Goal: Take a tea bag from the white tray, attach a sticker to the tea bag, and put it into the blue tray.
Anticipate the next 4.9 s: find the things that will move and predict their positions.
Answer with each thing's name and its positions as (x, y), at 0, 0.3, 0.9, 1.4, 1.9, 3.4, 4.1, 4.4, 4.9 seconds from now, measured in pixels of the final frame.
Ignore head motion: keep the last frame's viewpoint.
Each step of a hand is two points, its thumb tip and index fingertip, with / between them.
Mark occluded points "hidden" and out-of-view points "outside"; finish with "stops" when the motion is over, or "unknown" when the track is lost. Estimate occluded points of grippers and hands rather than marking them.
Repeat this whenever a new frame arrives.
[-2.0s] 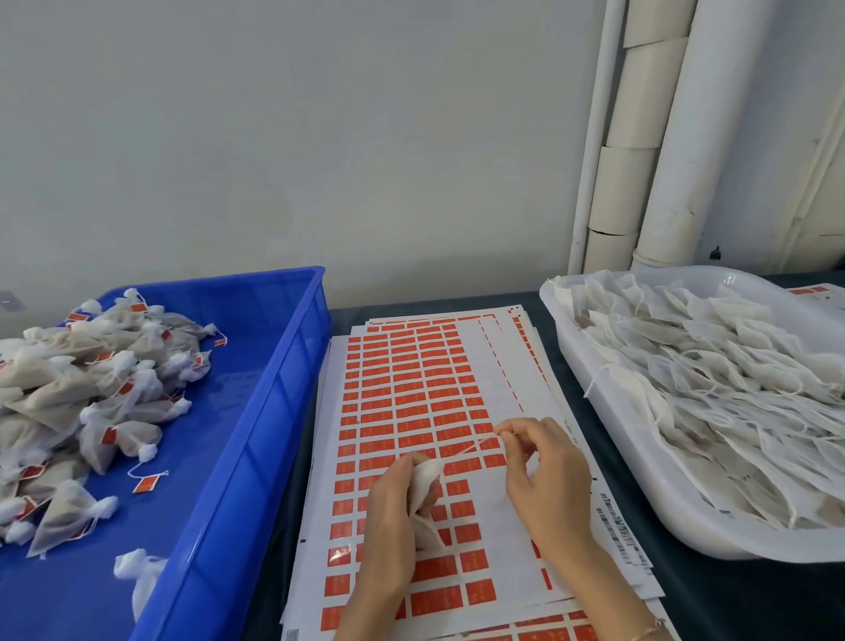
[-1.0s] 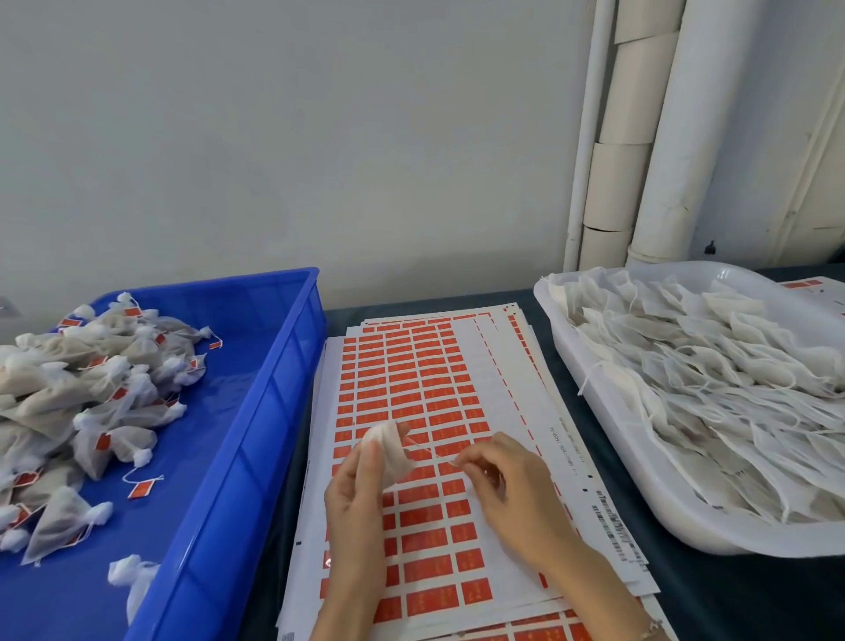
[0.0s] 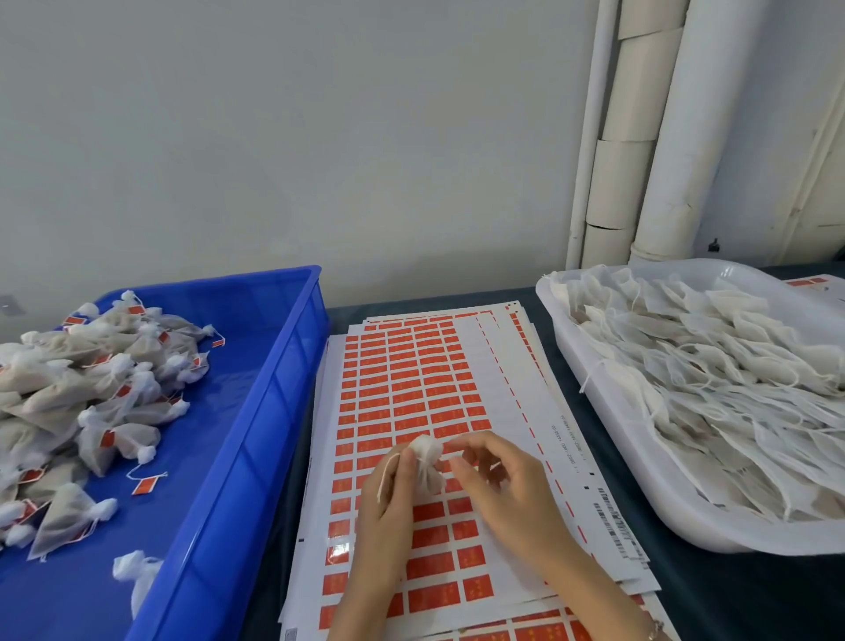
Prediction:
white tea bag: (425, 470) (437, 475) (435, 481) (436, 481) (442, 484) (446, 491) (444, 497) (437, 500) (439, 510)
left hand: (411, 451)/(424, 443) (430, 455)/(442, 446) (418, 451)/(420, 447) (425, 453)/(437, 456) (450, 466)/(457, 472) (442, 464)/(443, 470) (449, 457)/(450, 446) (443, 461)/(444, 455) (453, 470)/(454, 466)
right hand: (445, 456)/(443, 445) (442, 460)/(440, 449) (446, 466)/(458, 451) (443, 481)/(437, 466) (444, 477)/(440, 472) (440, 479)/(447, 469) (449, 471)/(450, 456) (449, 473)/(450, 461) (456, 462)/(459, 452)

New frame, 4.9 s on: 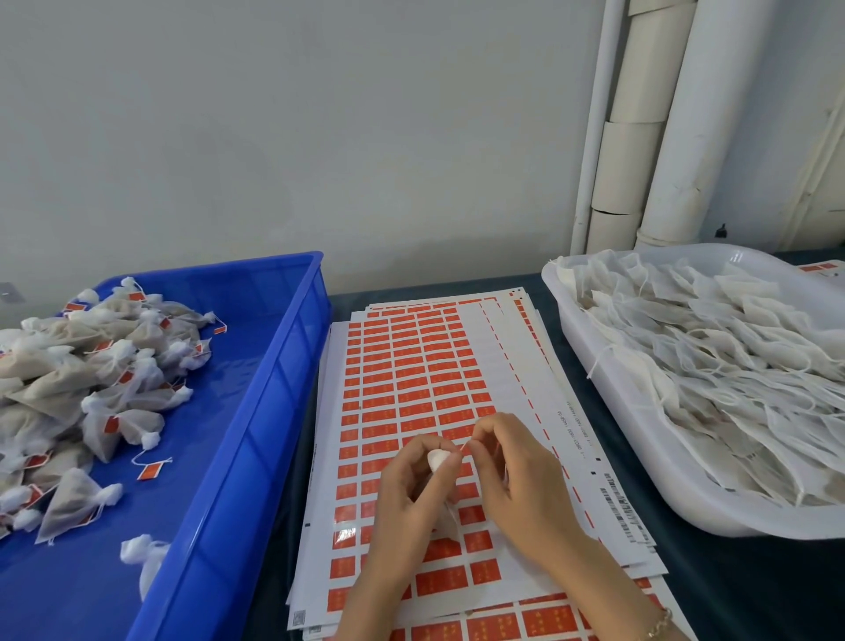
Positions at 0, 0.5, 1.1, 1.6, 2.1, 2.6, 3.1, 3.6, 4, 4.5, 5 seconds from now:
white tea bag: (445, 496) (445, 494) (446, 497) (442, 489) (445, 489) (440, 431) (446, 443) (446, 441) (453, 440) (455, 441) (427, 432)
red sticker: hidden hidden hidden (497, 442) (497, 442) (497, 442) hidden hidden hidden (491, 443) (478, 427)
left hand: (459, 456)/(460, 452) (474, 467)/(475, 460) (446, 444)/(459, 445) (436, 442)/(444, 435) (438, 443)/(449, 433) (478, 423)/(477, 409) (504, 445)/(492, 429) (507, 452)/(493, 427) (502, 450)/(490, 425) (498, 448)/(494, 426) (477, 429)/(469, 420)
right hand: (462, 448)/(465, 438) (480, 435)/(486, 431) (477, 442)/(487, 437) (499, 432)/(536, 396) (529, 408)/(572, 382) (508, 442)/(523, 426) (504, 440)/(510, 424) (507, 434)/(517, 416) (506, 431)/(513, 410) (507, 429)/(516, 412) (508, 418)/(534, 398)

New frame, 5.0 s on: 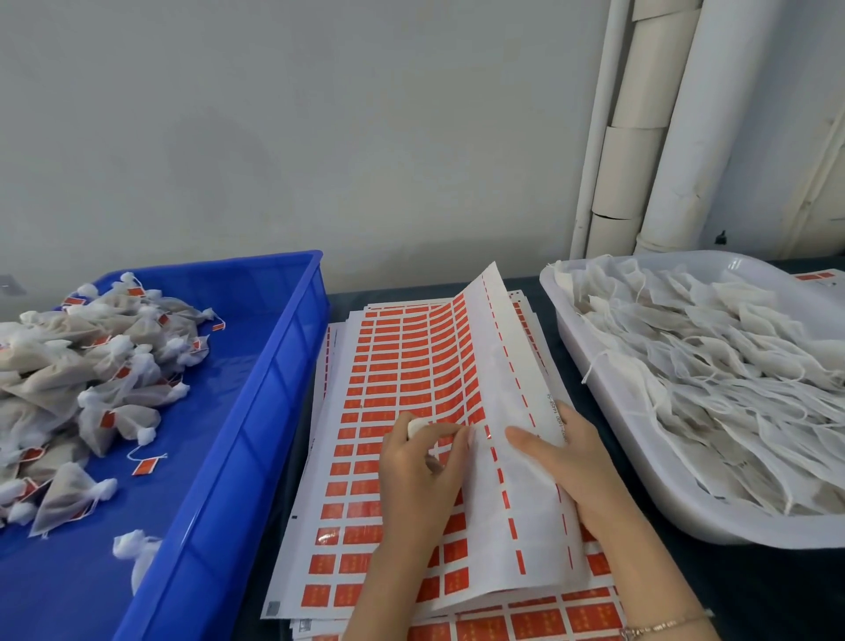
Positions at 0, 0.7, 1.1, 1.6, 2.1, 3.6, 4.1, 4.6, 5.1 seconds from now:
white tea bag: (421, 434) (408, 434) (426, 438) (434, 444) (441, 451) (445, 456) (435, 454) stops
red sticker: (471, 430) (461, 432) (473, 432) (460, 448) (516, 404) (486, 431) (473, 432) stops
left hand: (471, 431)/(463, 422) (459, 425)/(454, 421) (460, 420)/(473, 415) (432, 418)/(449, 396) (461, 431)/(465, 427) (477, 440)/(478, 438) (464, 434)/(465, 435) stops
right hand: (502, 421)/(528, 402) (492, 424)/(493, 393) (473, 438)/(474, 414) (457, 441)/(440, 469) (516, 397)/(472, 430) (479, 430)/(484, 430) (466, 457)/(477, 414) (472, 452)/(481, 429) (482, 431)/(483, 419)

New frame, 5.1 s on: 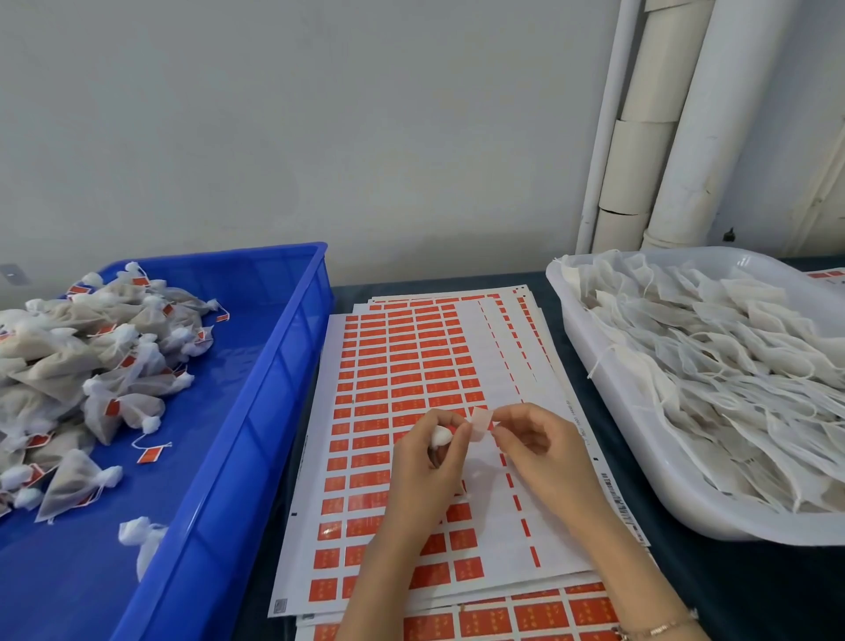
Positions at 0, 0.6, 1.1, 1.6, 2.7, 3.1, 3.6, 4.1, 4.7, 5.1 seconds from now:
white tea bag: (442, 449) (448, 450) (443, 451) (444, 472) (438, 472) (444, 465) (447, 461) (450, 459) (451, 449) (444, 477)
red sticker: (481, 423) (490, 425) (483, 428) (482, 433) (473, 438) (480, 446) (481, 443) (487, 436) (489, 430) hidden
left hand: (472, 425)/(473, 426) (488, 431)/(486, 430) (475, 429)/(477, 429) (473, 427)/(481, 434) (460, 422)/(467, 430) (473, 432)/(481, 433) (479, 438)/(480, 431) (481, 441)/(481, 439) (465, 429)/(466, 419) (447, 460)/(454, 434)
right hand: (487, 424)/(488, 412) (482, 430)/(483, 420) (480, 434)/(479, 423) (483, 435)/(481, 426) (483, 447)/(469, 424) (474, 440)/(477, 430) (478, 442)/(478, 430) (477, 440)/(478, 436) (485, 432)/(483, 421) (434, 459)/(429, 437)

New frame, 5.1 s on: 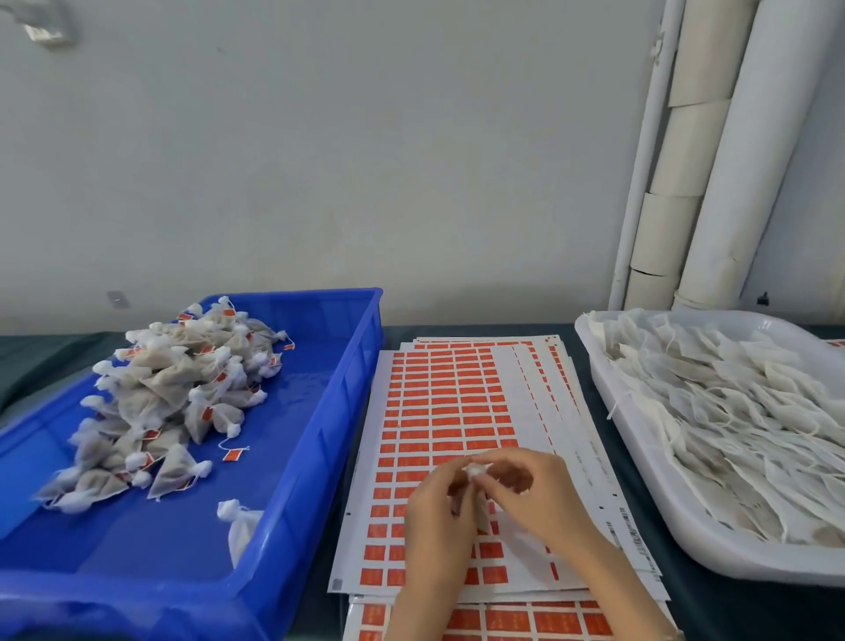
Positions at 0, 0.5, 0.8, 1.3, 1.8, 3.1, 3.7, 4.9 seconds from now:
white tea bag: (477, 492) (302, 437) (258, 452) (269, 490) hidden hidden hidden hidden
white tea bag: hidden hidden hidden hidden hidden (804, 467) (556, 494) (467, 494)
left hand: (480, 479)/(487, 456) (298, 408)/(303, 391) (244, 432)/(252, 424) (263, 464)/(265, 455) (588, 423)/(592, 402) (772, 404)/(771, 402) (526, 436)/(540, 455) (469, 457)/(456, 447)
right hand: (469, 476)/(466, 456) (299, 406)/(307, 397) (251, 420)/(259, 412) (267, 443)/(267, 446) (637, 426)/(636, 401) (823, 424)/(814, 416) (561, 447)/(551, 440) (493, 468)/(492, 463)

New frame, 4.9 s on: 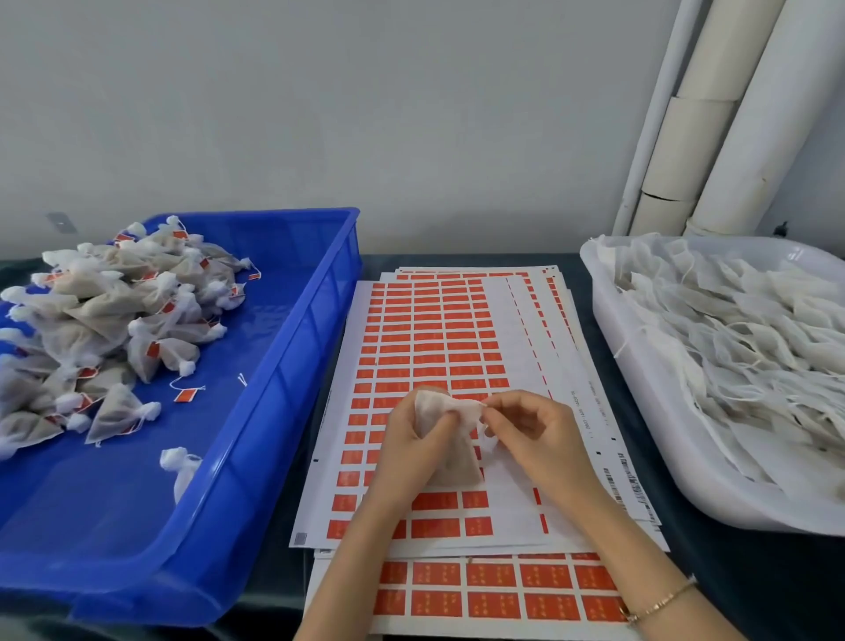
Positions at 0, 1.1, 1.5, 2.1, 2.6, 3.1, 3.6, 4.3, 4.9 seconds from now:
white tea bag: (450, 439) (447, 464) (450, 467) (475, 456) (437, 410) (448, 403) (467, 416) (462, 426) (471, 432)
left hand: (454, 399)/(440, 388) (459, 409)/(470, 429) (466, 413)/(475, 432) (488, 423)/(515, 443) (439, 382)/(464, 376) (460, 406)/(464, 403) (478, 426)/(488, 412) (462, 403)/(492, 398) (472, 411)/(479, 408)
right hand: (482, 411)/(481, 405) (486, 411)/(486, 404) (496, 404)/(498, 397) (563, 371)/(557, 370) (512, 400)/(512, 396) (476, 433)/(474, 433) (474, 434)/(470, 434) (472, 427)/(472, 404) (484, 422)/(482, 406)

